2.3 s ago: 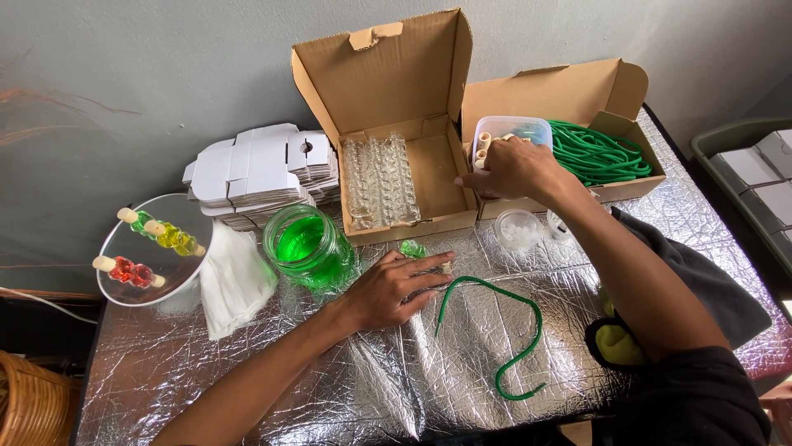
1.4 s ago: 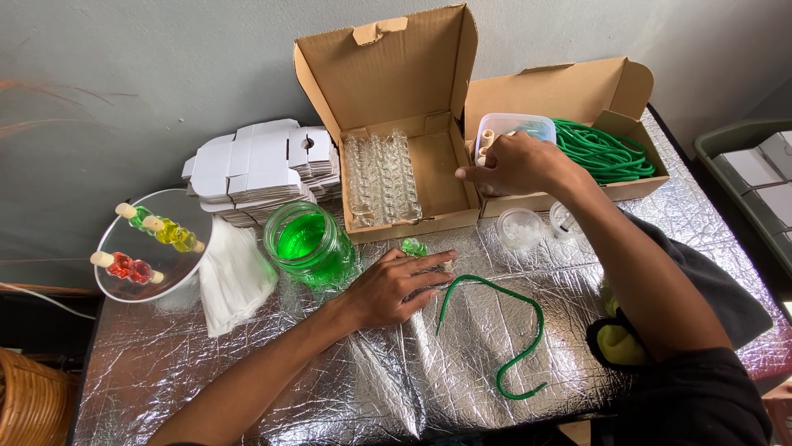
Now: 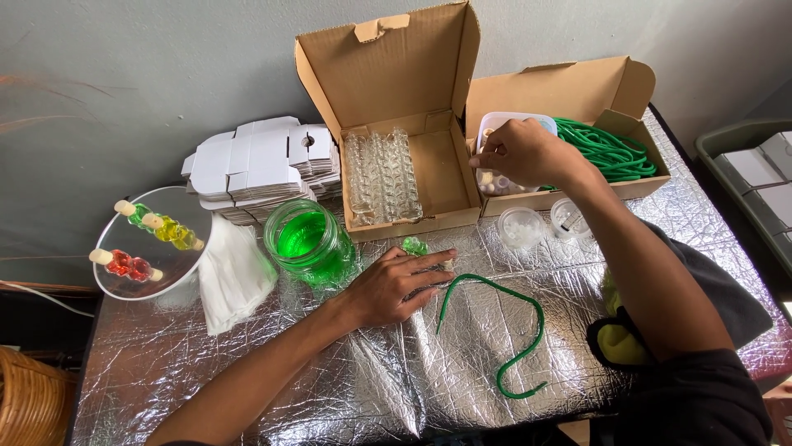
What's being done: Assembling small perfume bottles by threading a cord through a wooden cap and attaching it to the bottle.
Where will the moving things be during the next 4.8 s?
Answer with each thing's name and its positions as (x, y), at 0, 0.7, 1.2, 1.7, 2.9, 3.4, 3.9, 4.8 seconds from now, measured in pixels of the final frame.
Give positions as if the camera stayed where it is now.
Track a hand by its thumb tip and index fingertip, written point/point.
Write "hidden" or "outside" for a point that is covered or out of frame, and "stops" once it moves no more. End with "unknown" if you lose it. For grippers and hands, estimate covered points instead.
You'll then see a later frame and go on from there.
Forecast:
wooden cap: hidden hidden hidden (499, 107) (468, 251) (429, 237) stops
left hand: (437, 290)/(453, 280) (437, 291)/(452, 281) (437, 290)/(452, 281) (437, 291)/(452, 281) (435, 290)/(448, 280) (423, 270)/(422, 253) (423, 259)/(416, 235) (426, 259)/(423, 238)
right hand: (480, 161)/(490, 165) (494, 158)/(490, 155) (497, 163)/(498, 156) (495, 112)/(516, 147) (476, 260)/(454, 254) (438, 248)/(435, 239) (430, 243)/(413, 233) (427, 247)/(412, 237)

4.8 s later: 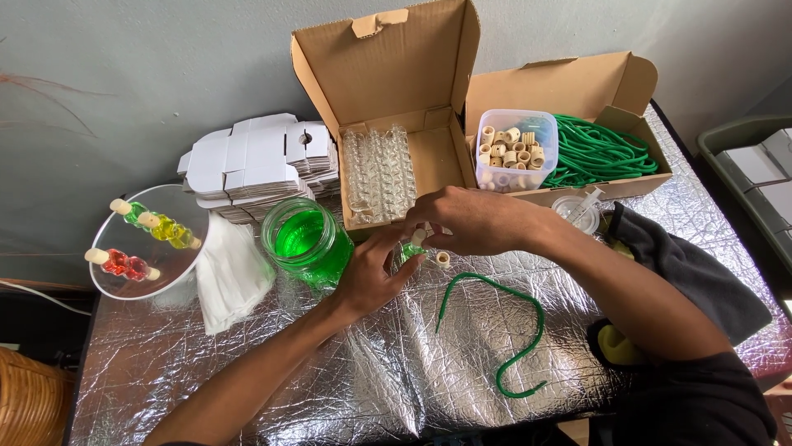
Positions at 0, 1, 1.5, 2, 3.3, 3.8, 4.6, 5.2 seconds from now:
wooden cap: (420, 234) (419, 232) (419, 233) (420, 234) (402, 238) (408, 244) stops
green cord: (540, 310) (540, 310) (540, 310) (540, 310) (540, 310) (541, 313) (516, 312) (514, 310)
right hand: (422, 245)/(407, 235) (421, 240)/(403, 233) (423, 242)/(403, 232) (421, 245)/(402, 236) (445, 302)/(434, 300) (443, 302)/(440, 304) (420, 251)/(432, 258) (427, 245)/(449, 255)

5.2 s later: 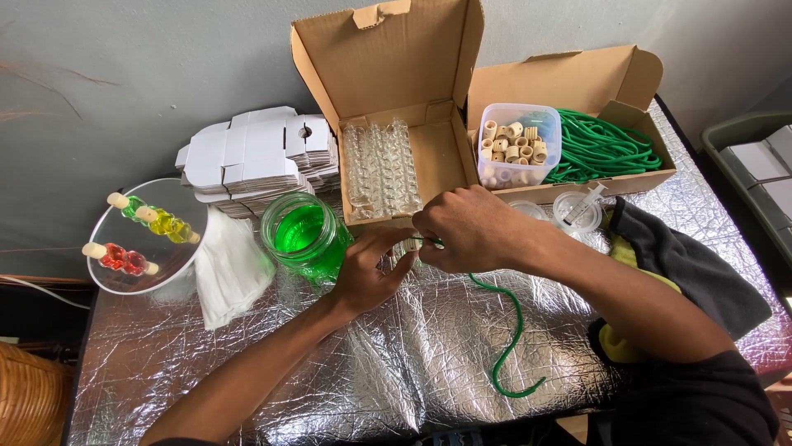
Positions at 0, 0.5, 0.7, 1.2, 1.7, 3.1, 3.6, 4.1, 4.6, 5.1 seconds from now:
right hand: (428, 240)/(451, 250) (423, 257)/(448, 258) (429, 248)/(453, 252) (432, 244)/(456, 247) (430, 255)/(456, 259) (429, 256)/(449, 254) (428, 253)/(451, 254) (425, 261)/(446, 263) (427, 259)/(448, 260) (421, 262)/(441, 265)

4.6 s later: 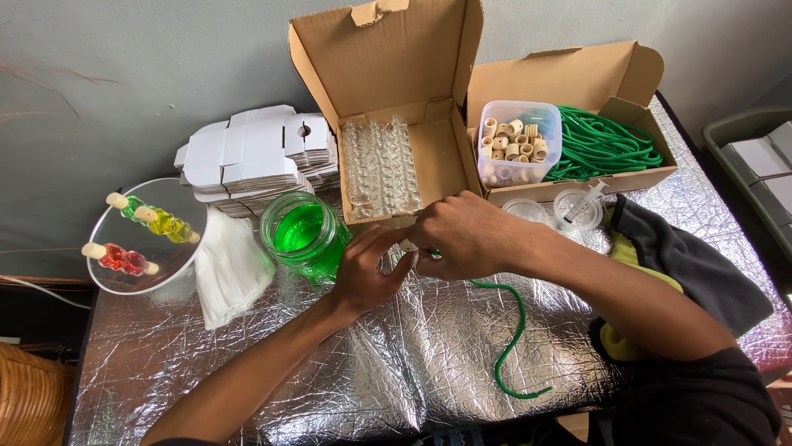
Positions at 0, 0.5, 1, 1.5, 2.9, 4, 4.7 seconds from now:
wooden cap: (407, 245) (405, 246) (407, 245) (405, 245) (389, 251) stops
green cord: (520, 300) (523, 302) (526, 303) (521, 301) (496, 307) stops
left hand: (416, 250)/(418, 236) (416, 249)/(415, 239) (421, 250)/(412, 238) (422, 252)/(410, 242) (400, 255)/(396, 247) (397, 255)/(392, 238) (399, 260)/(398, 240)
right hand: (427, 256)/(448, 257) (421, 260)/(441, 262) (432, 252)/(451, 255) (423, 250)/(442, 253) (419, 243)/(440, 242) (416, 247)/(430, 252) (410, 242)/(433, 249)

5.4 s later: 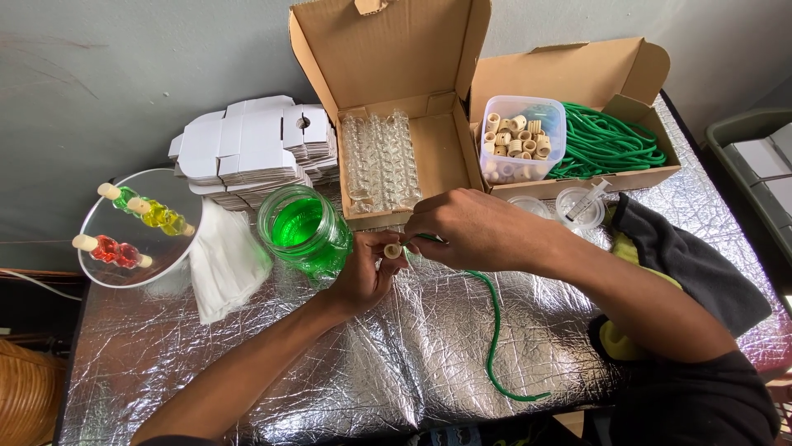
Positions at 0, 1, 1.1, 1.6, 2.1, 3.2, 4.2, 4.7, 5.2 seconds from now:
green cord: (496, 310) (499, 311) (499, 310) (503, 311) (497, 309) (517, 305) (507, 317) (511, 318) (502, 319)
left hand: (400, 258)/(395, 239) (409, 261)/(402, 245) (406, 260)/(400, 246) (405, 260)/(402, 246) (410, 253)/(404, 237) (419, 255)/(417, 238) (414, 252)/(404, 247) (421, 253)/(409, 255) (416, 252)/(413, 239)
right hand: (411, 242)/(425, 250) (413, 246)/(422, 248) (412, 246)/(421, 248) (416, 248)/(426, 250) (427, 237)/(417, 233) (423, 239)/(412, 223) (414, 244)/(411, 253) (431, 245)/(404, 246) (415, 251)/(424, 239)

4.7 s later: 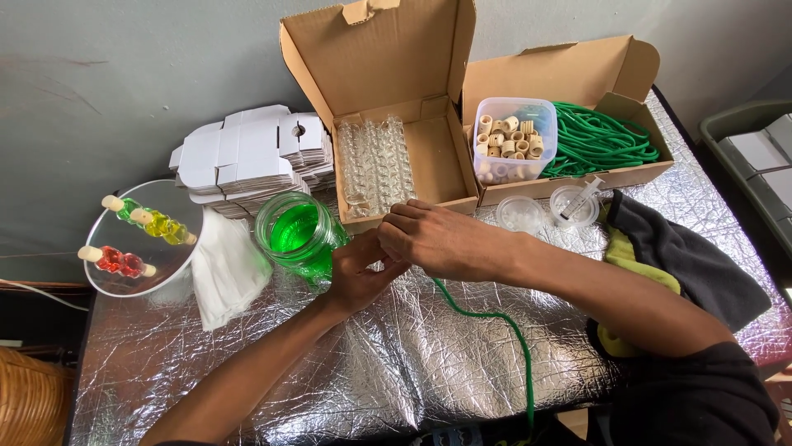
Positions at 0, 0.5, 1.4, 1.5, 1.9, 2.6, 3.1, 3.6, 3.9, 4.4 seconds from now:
wooden cap: hidden (399, 252) hidden hidden hidden hidden (417, 258) (412, 255) (401, 252) (398, 250)
green cord: (505, 316) (496, 317) (495, 318) (493, 318) (483, 321) (481, 321) (410, 257) (406, 265) (410, 248) (406, 248)
left hand: (415, 255)/(404, 256) (410, 254)/(407, 241) (413, 258)/(398, 261) (414, 257)/(399, 259) (415, 259)/(403, 259) (416, 259)/(403, 261) (425, 274)/(423, 253) (419, 268)/(421, 247) (406, 260)/(407, 244) (400, 259)/(401, 243)
right hand: (425, 246)/(398, 248) (409, 252)/(417, 240) (398, 265)/(408, 239) (394, 271)/(411, 238) (392, 268)/(409, 239) (409, 263)/(397, 253) (486, 148)/(475, 172) (430, 249)/(419, 230) (438, 254)/(435, 239) (451, 247)/(444, 232)

